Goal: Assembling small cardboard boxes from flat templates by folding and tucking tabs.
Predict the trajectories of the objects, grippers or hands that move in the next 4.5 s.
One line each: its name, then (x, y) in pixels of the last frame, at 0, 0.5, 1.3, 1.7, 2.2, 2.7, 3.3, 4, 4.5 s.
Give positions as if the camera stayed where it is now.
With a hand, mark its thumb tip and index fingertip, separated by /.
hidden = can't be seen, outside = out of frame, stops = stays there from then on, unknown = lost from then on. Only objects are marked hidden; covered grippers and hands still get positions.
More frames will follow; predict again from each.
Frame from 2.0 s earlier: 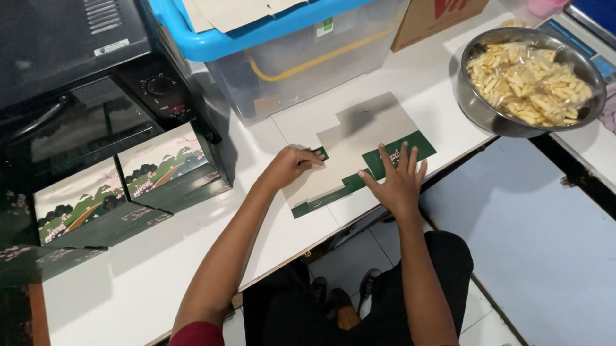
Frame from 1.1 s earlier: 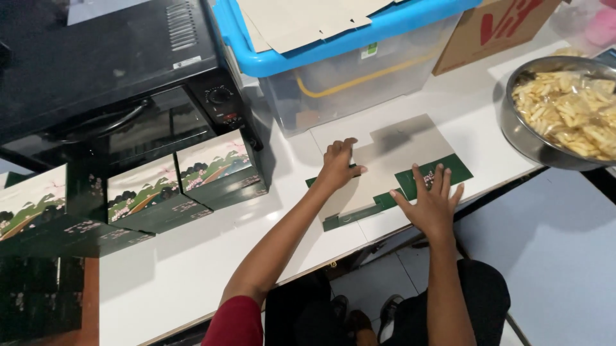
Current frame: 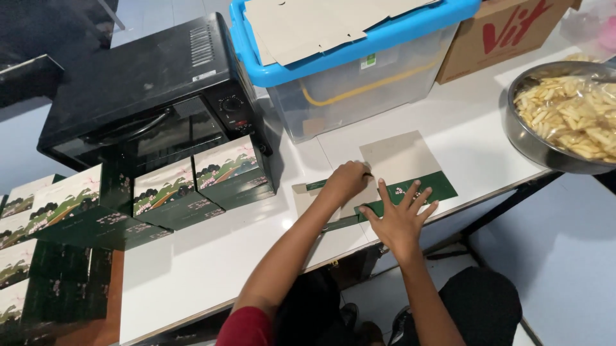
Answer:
green cardboard box template: (375, 186) (375, 186) (371, 185) (369, 188) (368, 193) (366, 192) (365, 195) (365, 200) (366, 191)
left hand: (372, 180)/(371, 174) (369, 171)/(370, 159) (372, 178)/(367, 160) (377, 162)/(368, 142) (379, 169)/(371, 149) (381, 173)/(376, 149) (402, 210)/(399, 179) (427, 221)/(400, 186) (429, 186)/(416, 169)
right hand: (364, 209)/(383, 183) (374, 203)/(395, 179) (401, 189)/(418, 168) (407, 197)/(425, 179) (430, 196)/(436, 175) (429, 196)/(435, 179) (429, 196)/(433, 182) (428, 196)/(427, 178) (423, 205)/(425, 186)

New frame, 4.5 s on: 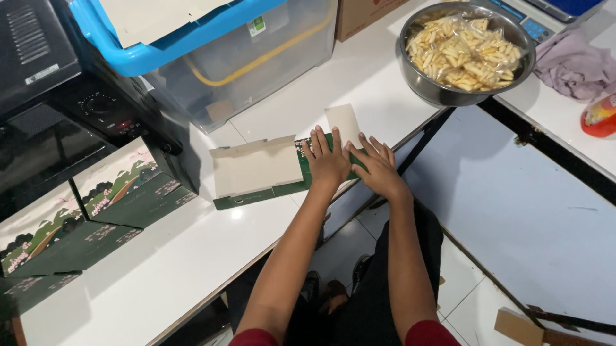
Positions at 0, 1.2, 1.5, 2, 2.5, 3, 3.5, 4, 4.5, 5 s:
green cardboard box template: (294, 165) (290, 165) (288, 168) (293, 170) (290, 173) (288, 170) (280, 161) (281, 171) (279, 159) (276, 156)
left hand: (350, 146)/(336, 132) (337, 171)/(340, 158) (339, 180)/(340, 160) (332, 187)/(339, 170) (312, 221)/(309, 194) (298, 211)/(292, 197) (289, 210)/(272, 202) (270, 203)/(268, 197) (265, 200)/(262, 196) (267, 202)/(261, 195)
right hand: (349, 165)/(348, 146) (347, 199)/(345, 181) (343, 200)/(338, 175) (353, 216)/(352, 205) (355, 221)/(363, 197) (346, 219)/(342, 214) (328, 174)/(331, 165) (274, 237)/(275, 213) (272, 210)/(267, 196) (273, 211)/(263, 194)

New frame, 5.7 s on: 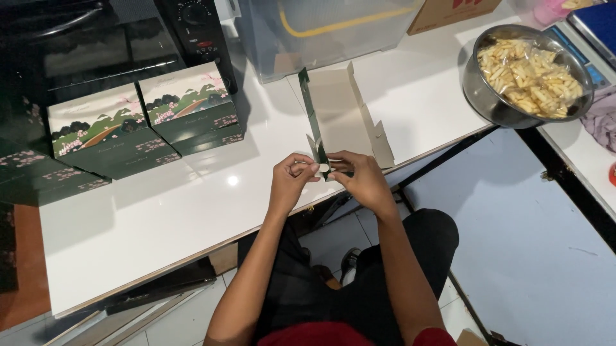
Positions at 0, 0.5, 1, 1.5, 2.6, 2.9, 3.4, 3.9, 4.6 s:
green cardboard box template: (342, 122) (338, 124) (343, 129) (345, 145) (363, 164) (364, 165) (355, 160) (355, 160) (354, 151)
left hand: (321, 165)/(315, 163) (315, 161)/(314, 160) (318, 165)/(313, 162) (314, 185)/(307, 177) (316, 209)/(320, 195) (319, 210)/(322, 202) (310, 193)/(306, 176) (277, 158)/(287, 153) (317, 185)/(318, 180)
right hand: (329, 172)/(324, 153) (329, 174)/(324, 155) (330, 182)/(328, 159) (320, 201)/(323, 175) (320, 216)/(328, 205) (321, 216)/(328, 200) (304, 190)/(305, 177) (330, 219)/(325, 191) (331, 196)/(335, 183)

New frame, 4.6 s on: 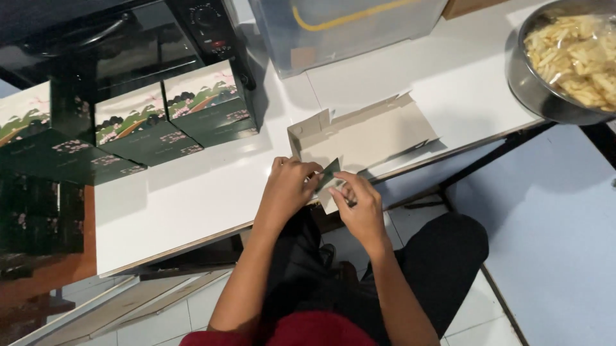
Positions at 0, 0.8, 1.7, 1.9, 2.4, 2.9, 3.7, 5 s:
green cardboard box template: (358, 146) (312, 128) (316, 129) (316, 130) (323, 134) (325, 131) (340, 139) (358, 149)
left hand: (319, 179)/(321, 174) (325, 175)/(326, 174) (332, 169)/(333, 169) (333, 172)/(336, 169) (329, 175)/(334, 173) (329, 178)/(334, 172) (327, 192)/(334, 181) (325, 191)/(329, 187)
right hand: (331, 190)/(336, 178) (341, 181)/(340, 181) (337, 185)/(340, 185) (338, 187)/(341, 186) (345, 180)/(342, 188) (345, 177)/(343, 185) (335, 192)/(346, 165) (375, 171)/(382, 149)

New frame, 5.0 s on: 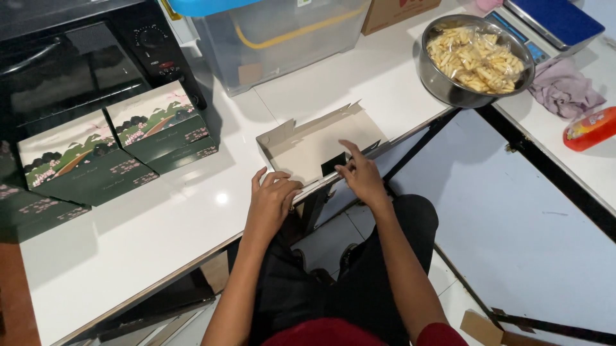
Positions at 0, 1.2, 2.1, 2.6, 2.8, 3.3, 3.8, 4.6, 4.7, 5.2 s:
green cardboard box template: (321, 149) (310, 147) (314, 152) (307, 141) (307, 139) (311, 137) (307, 143) (303, 147) stops
left hand: (300, 191)/(302, 188) (277, 154)/(281, 134) (294, 152)/(282, 126) (290, 153)/(266, 130) (289, 150)/(267, 126) (297, 130)/(280, 129) (341, 149)/(333, 157) (330, 153)/(334, 150) stops
right hand: (338, 166)/(340, 147) (328, 151)/(336, 139) (327, 144)/(345, 128) (331, 162)/(340, 130) (333, 164)/(336, 133) (326, 154)/(336, 140) (324, 159)/(333, 146) (335, 159)/(335, 151) stops

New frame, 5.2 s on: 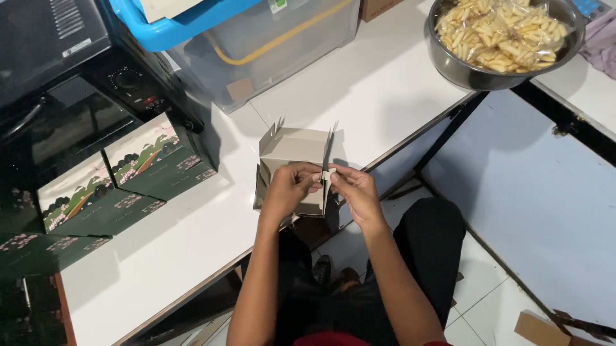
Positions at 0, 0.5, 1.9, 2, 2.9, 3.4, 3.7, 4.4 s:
green cardboard box template: (294, 167) (294, 166) (294, 174) (293, 176) (294, 168) (286, 181) (292, 167) (304, 166)
left hand: (319, 177)/(324, 172) (320, 177)/(322, 172) (320, 184)/(325, 180) (320, 185)/(322, 183) (327, 184)/(336, 181) (259, 208)/(241, 188) (287, 207)/(263, 174) (279, 192)/(275, 186)
right hand: (331, 176)/(333, 165) (327, 174)/(328, 164) (323, 178)/(325, 172) (324, 175)/(325, 171) (325, 180)/(334, 159) (328, 184)/(316, 143) (277, 164)/(281, 151) (286, 176)/(281, 172)

